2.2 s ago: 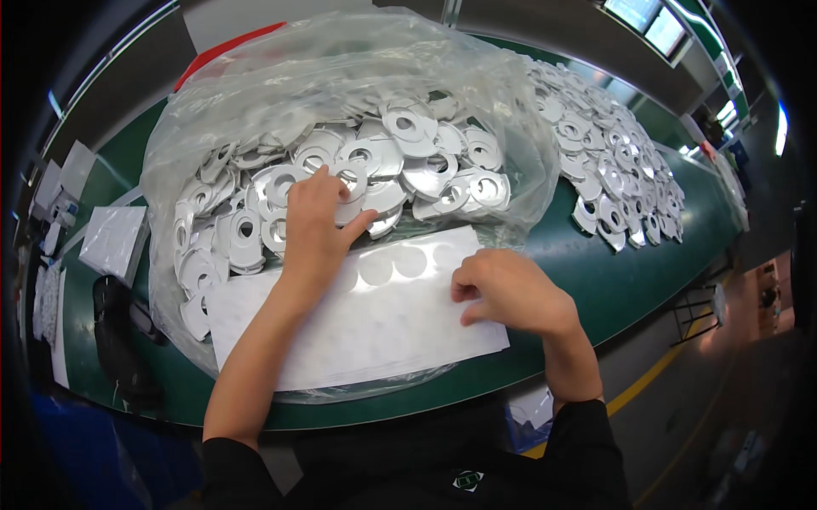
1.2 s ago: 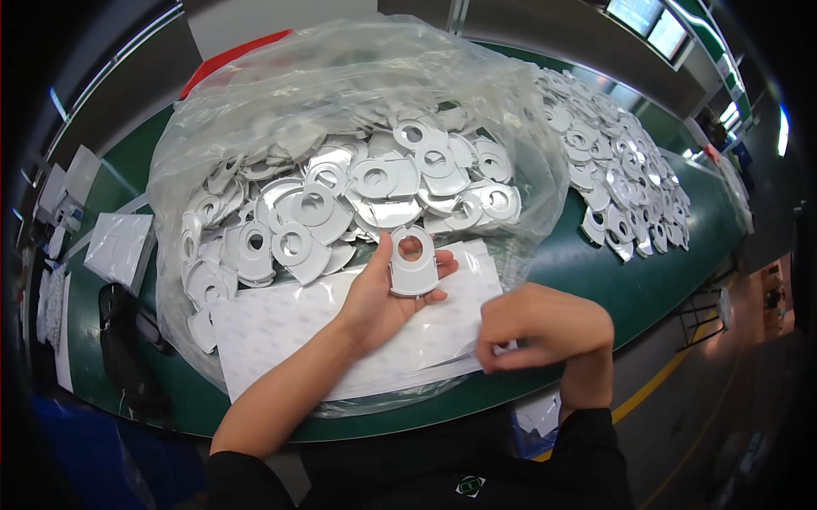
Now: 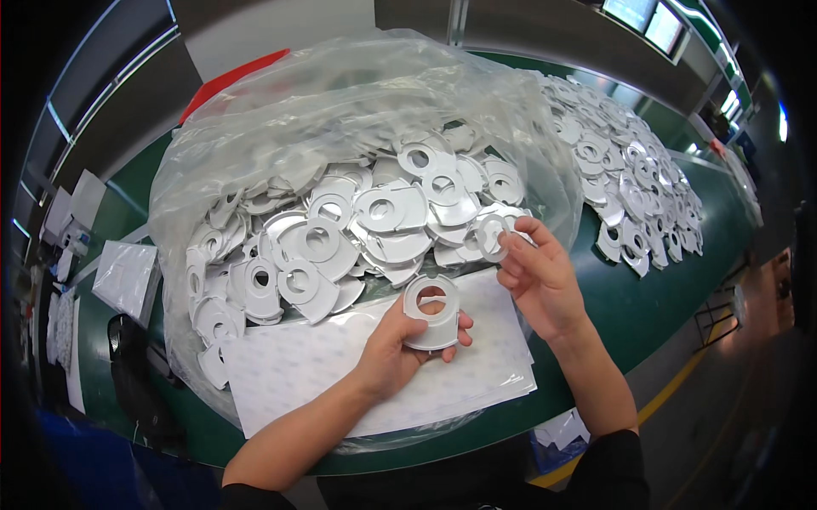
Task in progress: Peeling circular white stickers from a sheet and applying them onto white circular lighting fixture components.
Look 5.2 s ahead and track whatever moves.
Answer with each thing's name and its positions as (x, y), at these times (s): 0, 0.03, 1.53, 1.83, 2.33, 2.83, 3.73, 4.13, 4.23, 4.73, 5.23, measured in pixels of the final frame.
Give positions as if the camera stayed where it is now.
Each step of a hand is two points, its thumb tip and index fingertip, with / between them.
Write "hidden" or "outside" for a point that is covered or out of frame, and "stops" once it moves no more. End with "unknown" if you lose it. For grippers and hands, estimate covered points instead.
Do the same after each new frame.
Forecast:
white plastic fixture component: (430, 314) (431, 314) (426, 308) (427, 308) (428, 310) (426, 309) (438, 323) (442, 326) (441, 324) (435, 325) (593, 153)
translucent ring sticker: (493, 237) (494, 238) (427, 293) (428, 292) (424, 293) (423, 293) (437, 307) (447, 310) (444, 309) (439, 309) hidden
left hand: (416, 297)/(451, 297) (419, 298)/(451, 297) (388, 276)/(450, 294) (388, 277)/(450, 295) (423, 289)/(449, 298) (430, 305)/(439, 299) (447, 314)/(463, 307) (401, 284)/(467, 315) (393, 279)/(461, 314) (392, 268)/(455, 321) (429, 284)/(445, 277)
right hand: (516, 242)/(514, 226) (515, 242)/(513, 226) (449, 294)/(457, 281) (447, 295)/(456, 283) (444, 297)/(456, 288) (460, 302)/(458, 290) (447, 293)/(459, 300) (437, 310)/(477, 301) (435, 318)/(475, 297) (459, 301)/(469, 298) (601, 191)/(585, 190)

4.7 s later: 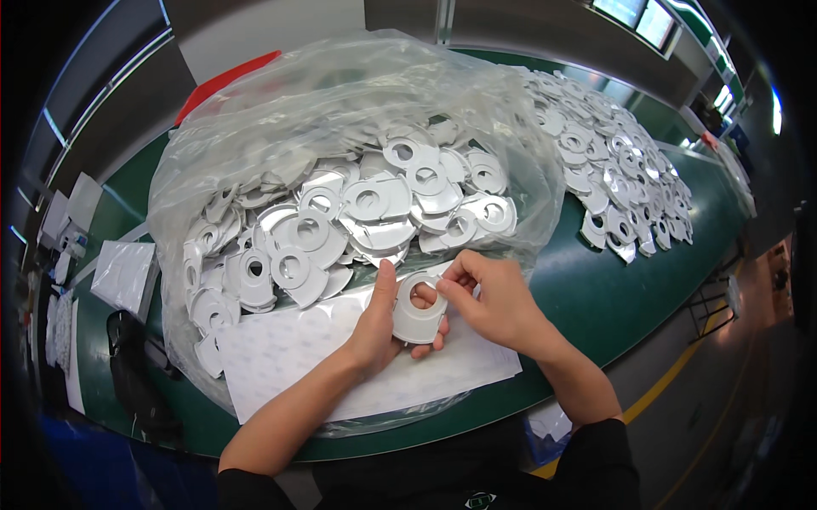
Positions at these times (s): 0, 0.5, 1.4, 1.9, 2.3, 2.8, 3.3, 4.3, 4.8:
white plastic fixture component: (419, 310) (571, 141) hidden hidden hidden hidden hidden hidden hidden
white plastic fixture component: (377, 199) (377, 199) (371, 261) (383, 282) (383, 282) (390, 287) (387, 294) (397, 291) (396, 292)
translucent ring sticker: hidden hidden hidden hidden hidden (435, 281) (429, 252) (394, 278) (394, 278)
left hand: (376, 256)/(439, 306) (411, 268)/(427, 263) (365, 242)/(371, 253) (344, 256)/(389, 263) (344, 258)/(392, 261) (353, 259)/(407, 265) (384, 275)/(395, 285) (358, 262)/(415, 278) unknown
right hand: (442, 286)/(452, 284) (580, 178)/(564, 178) (454, 294)/(455, 275) (440, 339)/(432, 312) (442, 350)/(441, 333) (463, 283)/(476, 272) (455, 256)/(464, 243) (418, 274)/(426, 267) (416, 276)/(425, 269)

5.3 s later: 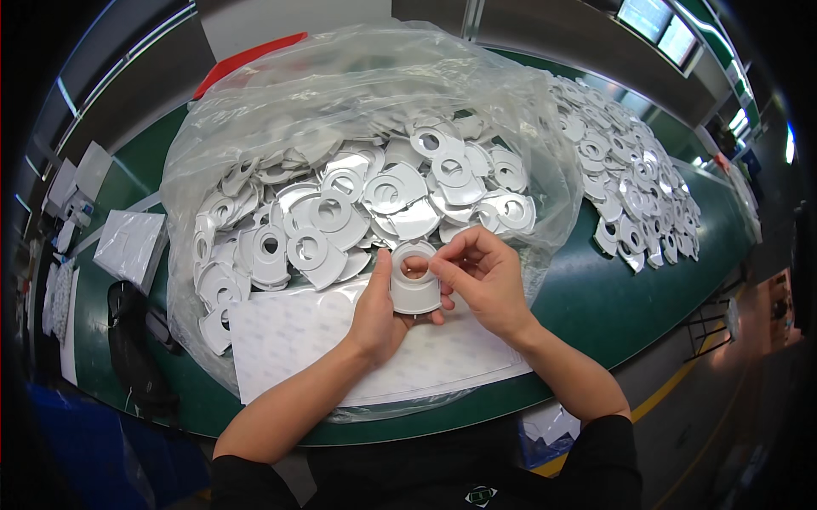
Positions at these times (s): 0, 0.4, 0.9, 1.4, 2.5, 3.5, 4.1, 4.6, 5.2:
white plastic fixture component: (414, 279) (414, 279) (412, 279) (420, 286) (425, 294) hidden hidden hidden hidden
white plastic fixture component: (315, 256) (315, 256) (315, 256) (315, 256) (315, 256) (315, 256) (318, 260) (326, 245) (404, 290)
translucent ring sticker: (415, 264) (412, 263) (410, 263) (419, 272) (428, 279) hidden hidden hidden hidden
right hand: (436, 265)/(446, 258) (434, 269)/(444, 262) (449, 270)/(442, 254) (444, 265)/(439, 260) (444, 286)/(464, 271) (600, 178)/(600, 170) (451, 266)/(444, 259) (469, 344)/(464, 322) (468, 365)/(466, 350)

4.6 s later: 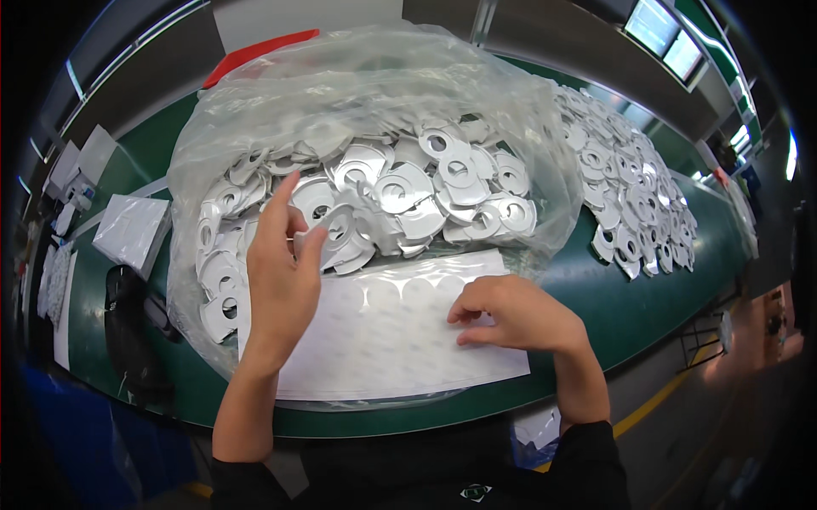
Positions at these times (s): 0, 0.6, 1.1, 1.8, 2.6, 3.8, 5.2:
white plastic fixture component: (334, 236) (408, 284) (418, 285) (420, 290) (421, 292) (418, 294) (433, 308)
translucent ring sticker: hidden hidden hidden (422, 276) (419, 278) (413, 279) (435, 292)
left hand: (314, 235)/(299, 185) (400, 272)/(425, 262) (382, 252)/(438, 259) (385, 257)/(444, 272) (385, 258)/(443, 277) (423, 283)/(432, 283) (381, 255)/(460, 292)
right hand: (468, 340)/(464, 319) (466, 362)/(465, 347) (476, 380)/(482, 371) (443, 274)/(443, 276) (438, 278)/(440, 281) (435, 285)/(440, 279) (428, 283)/(461, 277)

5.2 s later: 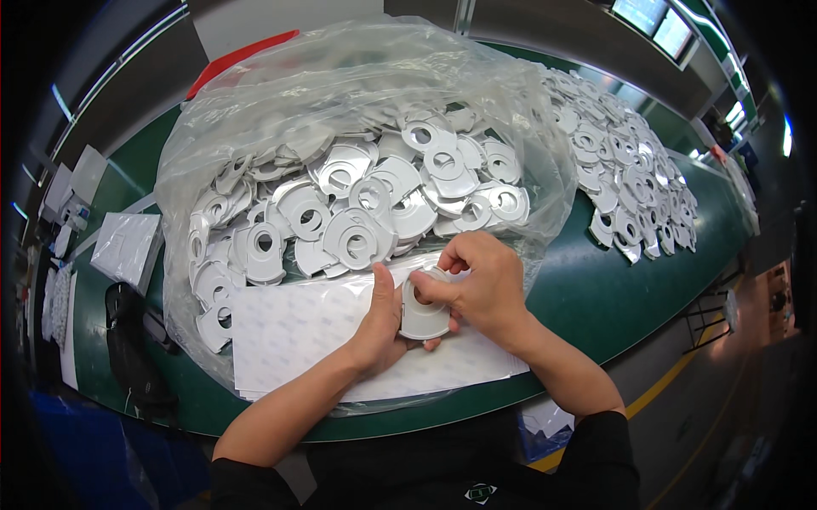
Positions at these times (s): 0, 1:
left hand: (368, 255)/(453, 287) (378, 255)/(443, 305)
right hand: (419, 280)/(453, 272) (435, 281)/(437, 279)

